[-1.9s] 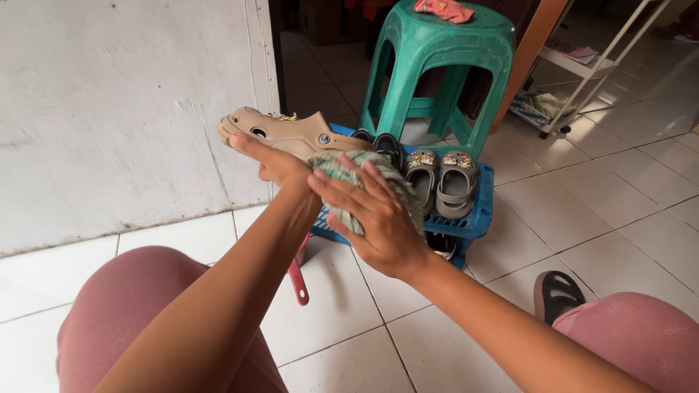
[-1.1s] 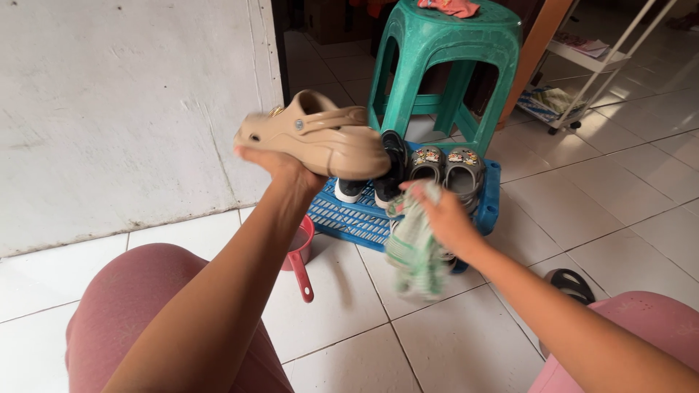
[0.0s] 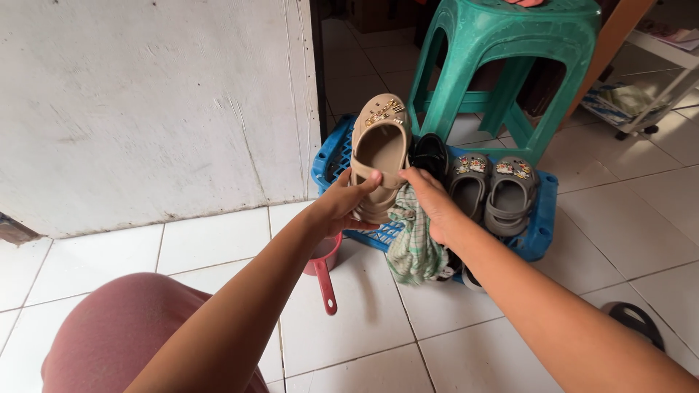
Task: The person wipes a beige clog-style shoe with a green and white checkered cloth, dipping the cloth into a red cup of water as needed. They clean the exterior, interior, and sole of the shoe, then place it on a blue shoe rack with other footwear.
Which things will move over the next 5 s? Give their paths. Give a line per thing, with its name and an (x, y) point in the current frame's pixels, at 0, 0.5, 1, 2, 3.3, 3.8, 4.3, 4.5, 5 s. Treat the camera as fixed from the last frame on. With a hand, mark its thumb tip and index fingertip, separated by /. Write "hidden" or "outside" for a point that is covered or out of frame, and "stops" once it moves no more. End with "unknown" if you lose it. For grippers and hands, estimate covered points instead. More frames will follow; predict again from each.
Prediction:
beige clog with gold chain: (379, 153) (343, 147) (345, 177) (383, 248) (360, 242) stops
green and white checkered cloth: (415, 238) (446, 244) (557, 252) (523, 259) (534, 256) (664, 248) outside outside outside
left hand: (381, 173)/(360, 169) (336, 186)/(323, 160) (300, 191)/(314, 202) (375, 266)/(360, 249) (368, 252)/(372, 257) (527, 252)/(513, 259) outside outside outside
right hand: (405, 171)/(397, 173) (436, 188)/(435, 180) (558, 190)/(552, 193) (523, 199)/(508, 200) (545, 192)/(527, 197) outside outside outside outside

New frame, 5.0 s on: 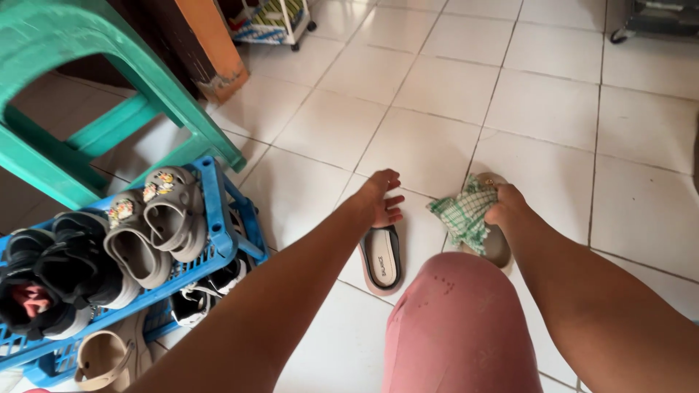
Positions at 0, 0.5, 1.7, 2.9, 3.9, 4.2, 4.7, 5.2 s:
beige clog with gold chain: (490, 221) (330, 152) outside hidden hidden hidden hidden hidden
green and white checkered cloth: (465, 215) (383, 166) (81, 326) outside outside outside outside outside
left hand: (398, 176)/(402, 185) (330, 152)/(314, 158) outside outside outside outside outside outside
right hand: (487, 187)/(479, 188) (380, 115)/(359, 117) (2, 289)/(34, 232) outside outside outside outside outside

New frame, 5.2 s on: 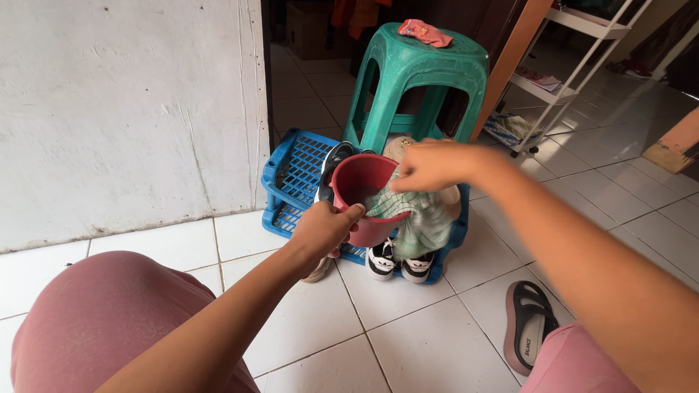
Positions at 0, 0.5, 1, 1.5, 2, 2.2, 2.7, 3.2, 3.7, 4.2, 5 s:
green and white checkered cloth: (416, 214) (396, 214) (410, 219) (401, 222) (406, 233) (403, 231) (397, 229) (395, 226) (395, 226) (389, 222) (375, 245)
red water cup with long handle: (369, 198) (364, 201) (362, 196) (361, 199) (368, 200) (366, 203) (361, 199) (360, 199) (359, 198) (356, 200) (346, 202)
left hand: (361, 207)/(352, 237) (357, 208)/(350, 237) (357, 208)/(349, 237) (358, 210)/(349, 240) (363, 216)/(349, 243) (364, 216)/(350, 244) (361, 213)/(348, 239) (359, 213)/(348, 240) (360, 212)/(347, 241) (356, 211)/(345, 239) (348, 215)/(336, 243)
right hand: (397, 189)/(409, 187) (364, 186)/(359, 184) (357, 215)/(354, 213) (347, 220)/(349, 211) (369, 223)/(357, 222) (361, 218)/(365, 216) (357, 221)/(347, 203) (342, 193)/(341, 193) (342, 196)/(349, 196) (347, 185)/(343, 186) (331, 186)/(356, 205)

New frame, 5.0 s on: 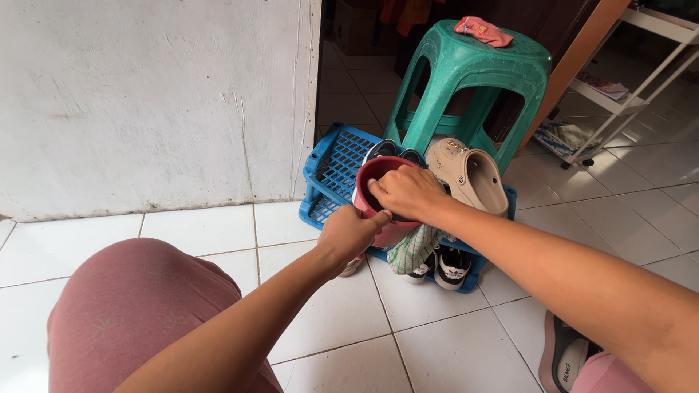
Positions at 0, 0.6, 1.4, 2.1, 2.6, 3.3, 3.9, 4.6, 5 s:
beige clog with gold chain: (467, 176) (467, 176) (467, 176) (463, 170) (467, 179) (466, 173) (452, 173) (425, 192) (412, 178)
green and white checkered cloth: (413, 246) (413, 240) (404, 241) (478, 220) (497, 241) (509, 241) (498, 268) (483, 282) (495, 206)
red water cup with long handle: (389, 200) (387, 198) (379, 199) (325, 198) (300, 217) (290, 243) stops
left hand: (390, 213)/(375, 239) (387, 213)/(372, 240) (379, 218)/(368, 243) (312, 210)/(316, 235) (286, 226)/(289, 252) (287, 228)/(258, 240) (422, 137)/(450, 157) (384, 157)/(413, 169) (367, 132)/(401, 150)
right hand: (374, 182)/(397, 203) (366, 178)/(381, 191) (359, 182)/(370, 196) (480, 154)/(494, 141) (489, 182)/(500, 191) (492, 181)/(498, 189) (467, 190)/(472, 169) (456, 231)/(466, 210) (527, 122)/(508, 106)

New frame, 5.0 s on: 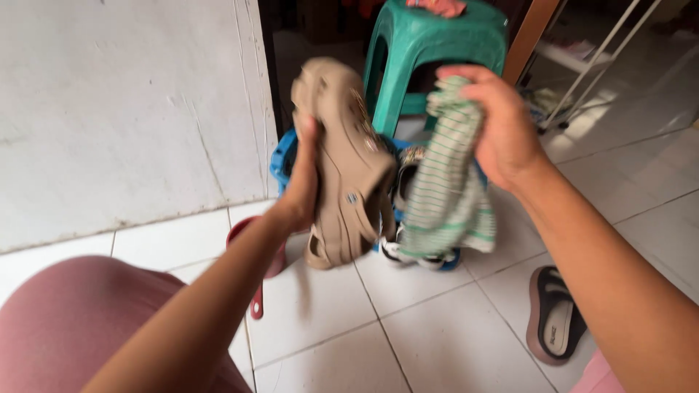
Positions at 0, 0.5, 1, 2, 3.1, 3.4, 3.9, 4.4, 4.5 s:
beige clog with gold chain: (343, 162) (335, 177) (324, 170) (289, 144) (309, 160) (315, 176) (330, 180) (323, 186) (323, 186)
green and white checkered cloth: (449, 180) (349, 138) (378, 188) (362, 218) (387, 219) (379, 214) (394, 171) (390, 206) (387, 213)
left hand: (306, 119)/(354, 133) (309, 121)/(367, 142) (300, 115)/(334, 134) (253, 108)/(329, 116) (250, 118)/(334, 119) (287, 109)/(339, 125) (341, 161)/(312, 125) (335, 147)/(320, 130) (335, 146)/(320, 129)
right hand: (468, 89)/(450, 74) (351, 135)/(332, 125) (331, 84)/(314, 72) (336, 166)/(338, 148) (361, 134)/(362, 130) (354, 137)/(356, 130) (367, 82)/(375, 75) (347, 136)/(363, 128) (348, 147)/(361, 136)

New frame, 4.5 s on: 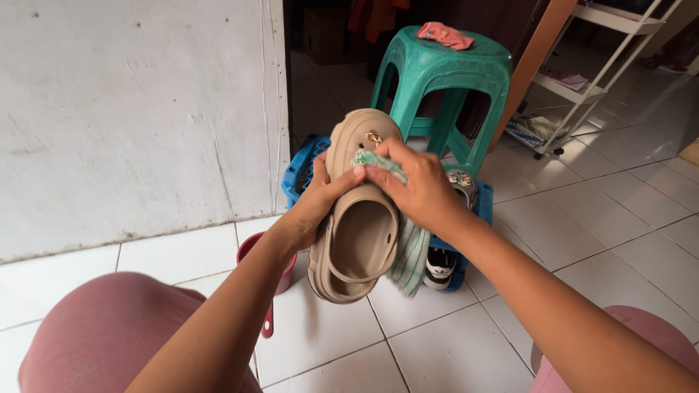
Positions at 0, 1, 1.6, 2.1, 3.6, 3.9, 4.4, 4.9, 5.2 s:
beige clog with gold chain: (356, 205) (368, 193) (368, 195) (344, 189) (320, 215) (311, 217) (333, 215) (336, 219) (322, 248)
green and white checkered cloth: (407, 231) (420, 216) (423, 244) (400, 233) (354, 174) (283, 159) (384, 163) (360, 168) (337, 200)
left hand: (362, 168)/(342, 151) (350, 149)/(359, 152) (352, 155)/(350, 154) (315, 149)/(353, 161) (300, 173)/(291, 177) (295, 173)/(279, 176) (330, 181)/(304, 169) (356, 204)/(319, 170) (350, 218)/(309, 187)
right hand: (373, 169)/(384, 160) (419, 155)/(409, 138) (401, 156)/(394, 138) (353, 161)/(341, 151) (311, 103)/(304, 103) (297, 166)/(288, 167) (402, 91)/(382, 88) (324, 140)/(323, 142) (321, 206)/(317, 204)

